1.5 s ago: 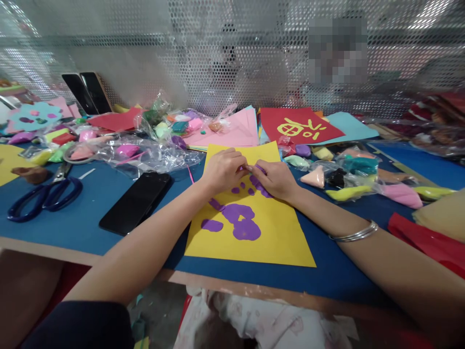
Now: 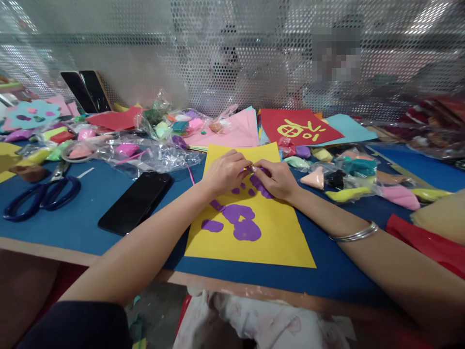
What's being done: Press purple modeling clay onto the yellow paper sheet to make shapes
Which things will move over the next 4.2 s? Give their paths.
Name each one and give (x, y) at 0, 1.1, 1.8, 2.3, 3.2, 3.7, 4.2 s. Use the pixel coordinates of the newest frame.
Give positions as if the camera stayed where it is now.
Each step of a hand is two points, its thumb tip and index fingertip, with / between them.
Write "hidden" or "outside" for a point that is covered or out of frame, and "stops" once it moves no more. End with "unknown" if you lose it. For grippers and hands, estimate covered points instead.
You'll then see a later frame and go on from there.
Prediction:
right hand: (254, 169)/(252, 172) (258, 162)/(260, 168) (257, 163)/(271, 174) (260, 160)/(273, 176) (257, 162)/(271, 176) stops

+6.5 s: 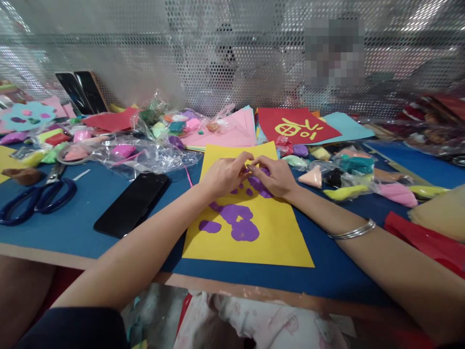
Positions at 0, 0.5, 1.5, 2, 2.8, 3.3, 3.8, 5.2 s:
left hand: (249, 173)/(251, 161) (250, 172)/(251, 163) (251, 170)/(250, 172) (244, 161)/(251, 153) (246, 167)/(249, 162) (245, 168)/(251, 164) (245, 169)/(250, 166) (248, 170)/(253, 166)
right hand: (251, 167)/(251, 169) (249, 173)/(247, 175) (251, 160)/(262, 175) (264, 150)/(261, 158) (262, 151)/(266, 169) stops

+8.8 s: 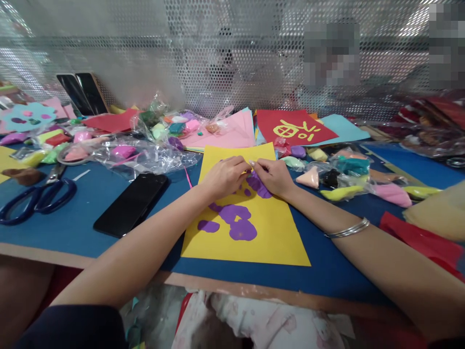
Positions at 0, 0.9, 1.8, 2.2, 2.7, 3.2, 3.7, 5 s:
small piece of purple modeling clay: (249, 170) (247, 173) (246, 190) (245, 191) hidden hidden hidden (242, 198)
left hand: (246, 174)/(248, 171) (249, 174)/(245, 174) (246, 190)/(237, 190) (245, 189)/(237, 191) (250, 192)/(241, 185) (246, 187)/(240, 184) (248, 190)/(238, 183) (244, 194)/(233, 183)

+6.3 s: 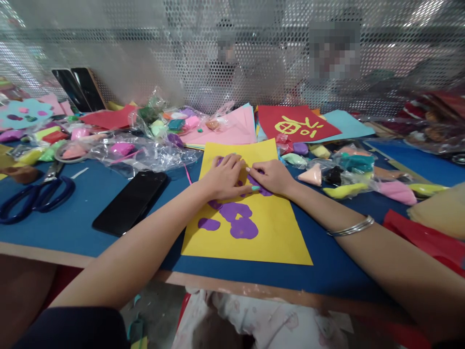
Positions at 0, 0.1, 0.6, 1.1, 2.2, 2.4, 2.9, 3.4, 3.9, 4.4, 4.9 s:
left hand: (254, 187)/(245, 166) (255, 189)/(245, 164) (253, 186)/(248, 164) (251, 187)/(245, 163) (241, 187)/(244, 165) (243, 186)/(244, 165) (245, 181)/(244, 165) unknown

